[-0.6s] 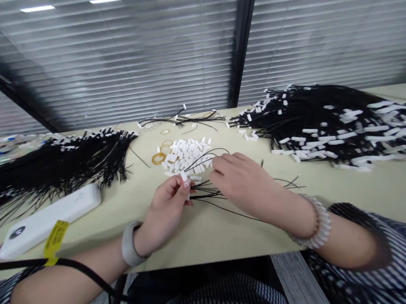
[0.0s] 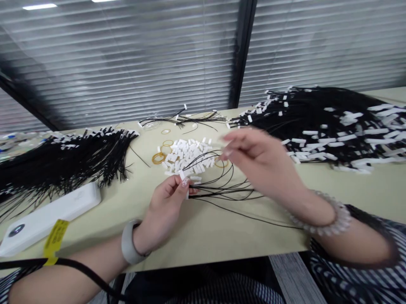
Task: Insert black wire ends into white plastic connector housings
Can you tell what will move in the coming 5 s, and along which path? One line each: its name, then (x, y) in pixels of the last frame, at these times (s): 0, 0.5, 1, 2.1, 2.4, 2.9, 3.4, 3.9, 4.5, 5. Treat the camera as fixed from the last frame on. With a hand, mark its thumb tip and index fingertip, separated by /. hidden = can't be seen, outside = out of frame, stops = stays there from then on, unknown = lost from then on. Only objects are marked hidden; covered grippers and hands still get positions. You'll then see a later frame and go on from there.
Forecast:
black wire harness with white connectors: (206, 184) (203, 191) (203, 191) (205, 197) (203, 199) (205, 202) (207, 188) (200, 185) (199, 184) (204, 179)
left hand: (189, 180)/(191, 187) (193, 185)/(193, 195) (194, 186)/(194, 196) (196, 189)/(198, 198) (197, 191)/(196, 201) (198, 195)/(199, 202) (194, 184)/(195, 194) (187, 180)/(188, 189) (184, 177)/(186, 187) (186, 178)/(190, 185)
right hand: (229, 152)/(224, 141) (211, 168)/(216, 176) (210, 168)/(221, 179) (202, 177)/(205, 182) (210, 182)/(207, 186) (207, 187)/(204, 191) (226, 152)/(223, 154) (215, 191)/(220, 198) (219, 186)/(223, 197) (250, 131)/(244, 125)

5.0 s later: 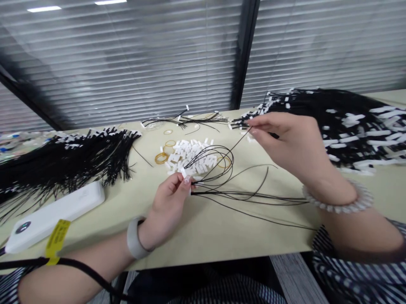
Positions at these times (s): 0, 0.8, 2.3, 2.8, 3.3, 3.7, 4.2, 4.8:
black wire harness with white connectors: (207, 179) (206, 192) (211, 206) (210, 204) (212, 207) (209, 198) (202, 187) (200, 185)
left hand: (189, 178)/(193, 185) (198, 185)/(199, 193) (207, 197)/(206, 207) (203, 190)/(204, 202) (206, 194)/(204, 206) (200, 188)/(201, 199) (194, 181)/(195, 190) (192, 179)/(194, 187)
right hand: (253, 132)/(247, 126) (215, 170)/(216, 176) (223, 194)/(219, 190) (219, 182)/(219, 187) (216, 187)/(220, 194) (218, 174)/(216, 177) (213, 191)/(219, 196) (215, 188)/(218, 190)

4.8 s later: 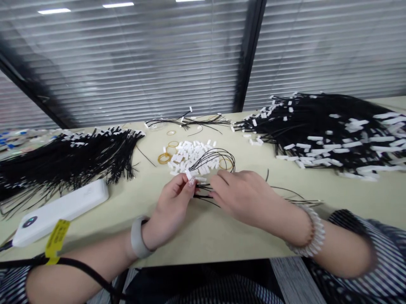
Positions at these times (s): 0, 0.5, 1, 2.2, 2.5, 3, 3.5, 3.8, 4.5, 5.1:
black wire harness with white connectors: (203, 186) (206, 181) (211, 184) (210, 195) (211, 199) (208, 183) (204, 177) (202, 174) stops
left hand: (196, 180)/(197, 188) (191, 177)/(195, 183) (196, 181)/(198, 188) (202, 189)/(204, 198) (205, 191)/(206, 201) (195, 178)/(196, 185) (189, 178)/(192, 183) (186, 181)/(190, 186) (187, 191)/(191, 190) (188, 175)/(191, 183)
right hand: (218, 189)/(221, 191) (237, 170)/(237, 177) (293, 114)/(287, 94) (213, 174)/(221, 187) (211, 177)/(218, 189) (231, 158)/(231, 162) (214, 185)/(212, 194) (210, 192)/(207, 191) (209, 191)/(208, 183) (219, 181)/(218, 181)

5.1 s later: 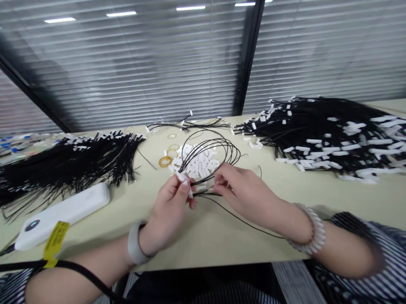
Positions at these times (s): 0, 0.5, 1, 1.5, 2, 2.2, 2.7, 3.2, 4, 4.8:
black wire harness with white connectors: (203, 177) (202, 176) (207, 181) (208, 190) (207, 189) (207, 189) (208, 189) (208, 189) (207, 191) (209, 196)
left hand: (189, 178)/(192, 186) (187, 175)/(188, 181) (194, 180)/(196, 187) (193, 182)/(199, 190) (193, 180)/(198, 190) (194, 181)/(198, 191) (192, 180)/(198, 190) (194, 181)/(199, 191) (194, 182)/(199, 191) (201, 186)/(203, 196)
right hand: (219, 184)/(218, 184) (241, 161)/(235, 164) (258, 133)/(251, 124) (223, 176)/(220, 183) (223, 178)/(221, 185) (224, 177)/(221, 184) (225, 180)/(223, 187) (225, 180)/(223, 186) (224, 180)/(222, 187) (220, 181)/(217, 185)

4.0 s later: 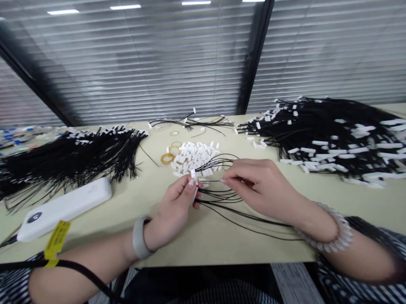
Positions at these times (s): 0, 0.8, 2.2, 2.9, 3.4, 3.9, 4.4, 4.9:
black wire harness with white connectors: (211, 189) (213, 194) (207, 178) (206, 180) (206, 181) (208, 180) (211, 179) (210, 187)
left hand: (197, 180)/(202, 189) (204, 184)/(206, 195) (187, 174)/(193, 182) (193, 177)/(197, 185) (198, 180)/(199, 190) (193, 176)/(197, 184) (192, 175)/(196, 183) (197, 180)/(200, 191)
right hand: (228, 179)/(226, 186) (224, 180)/(220, 184) (218, 192)/(224, 206) (216, 194)/(219, 200) (218, 195)/(217, 199) (235, 176)/(234, 183) (309, 121)/(321, 92) (223, 178)/(221, 183)

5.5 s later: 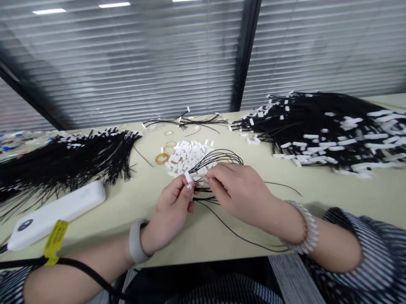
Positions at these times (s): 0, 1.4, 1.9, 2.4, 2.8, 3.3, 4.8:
black wire harness with white connectors: (204, 187) (197, 172) (196, 174) (188, 172) (205, 180) (205, 189) (205, 192)
left hand: (193, 182)/(196, 193) (173, 168)/(180, 174) (177, 170)/(180, 176) (188, 178)/(183, 176) (185, 170)/(188, 180) (194, 179)/(197, 189) (196, 182)/(198, 194)
right hand: (211, 179)/(210, 182) (219, 179)/(218, 189) (227, 166)/(230, 169) (287, 121)/(281, 108) (246, 163)/(255, 111) (215, 180)/(215, 186) (218, 182)/(221, 192)

